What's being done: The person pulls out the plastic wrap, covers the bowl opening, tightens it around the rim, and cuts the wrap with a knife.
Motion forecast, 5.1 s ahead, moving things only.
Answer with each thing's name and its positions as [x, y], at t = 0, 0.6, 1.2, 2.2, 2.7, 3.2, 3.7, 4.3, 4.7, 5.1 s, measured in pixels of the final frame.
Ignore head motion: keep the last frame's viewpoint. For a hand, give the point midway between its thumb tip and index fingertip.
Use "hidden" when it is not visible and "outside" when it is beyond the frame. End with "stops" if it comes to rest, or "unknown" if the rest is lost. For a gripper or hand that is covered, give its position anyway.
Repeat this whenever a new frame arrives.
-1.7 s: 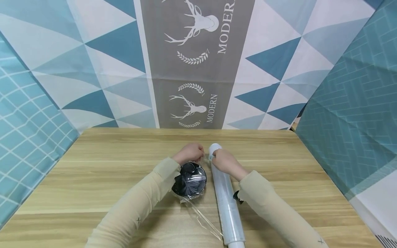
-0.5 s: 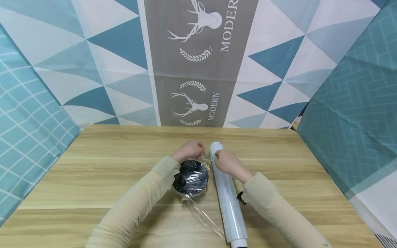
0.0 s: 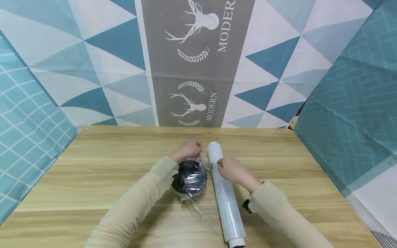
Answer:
folding knife with mint handle: [214, 166] [217, 183] [222, 201] [230, 237] [229, 243] outside [226, 217] [225, 177] [222, 174] [223, 173]
left hand: [198, 152] [197, 151] [195, 151] [194, 151] [193, 151] [195, 150] [209, 149] [212, 167] [208, 169] [207, 168]
right hand: [215, 167] [218, 186] [227, 208] [238, 247] unknown

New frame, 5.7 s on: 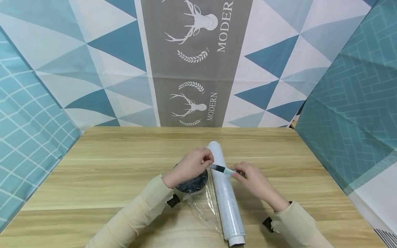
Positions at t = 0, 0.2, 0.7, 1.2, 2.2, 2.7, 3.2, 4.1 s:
folding knife with mint handle: [226, 170] [232, 168] [249, 171] [252, 176] [250, 181] [245, 174] stops
left hand: [208, 164] [207, 163] [202, 164] [200, 163] [197, 164] [192, 167] [191, 160] [190, 158]
right hand: [227, 175] [233, 173] [245, 175] [248, 183] [248, 185] [224, 163] [202, 154] [188, 162]

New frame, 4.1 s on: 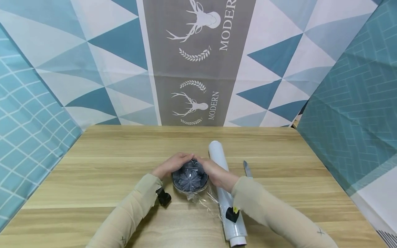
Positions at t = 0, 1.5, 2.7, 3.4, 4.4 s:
clear plastic wrap sheet: [195, 185] [191, 175] [191, 176] [190, 177] [186, 172]
left hand: [191, 158] [171, 157] [171, 164] [172, 166] [186, 155]
right hand: [190, 162] [197, 169] unknown

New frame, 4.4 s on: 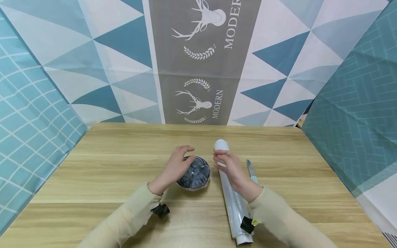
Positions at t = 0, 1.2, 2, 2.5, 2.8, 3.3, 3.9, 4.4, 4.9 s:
folding knife with mint handle: [253, 177] [254, 180] [257, 176] [250, 171] [247, 172] [245, 169] [247, 165] [245, 163] [243, 162]
left hand: [190, 153] [222, 165] [231, 164] [233, 156] [232, 160] [231, 160] [230, 155] [230, 156] [232, 163]
right hand: [214, 155] [251, 177] [253, 179] [247, 174] [244, 175] [241, 173] [244, 166] [249, 158] [249, 157]

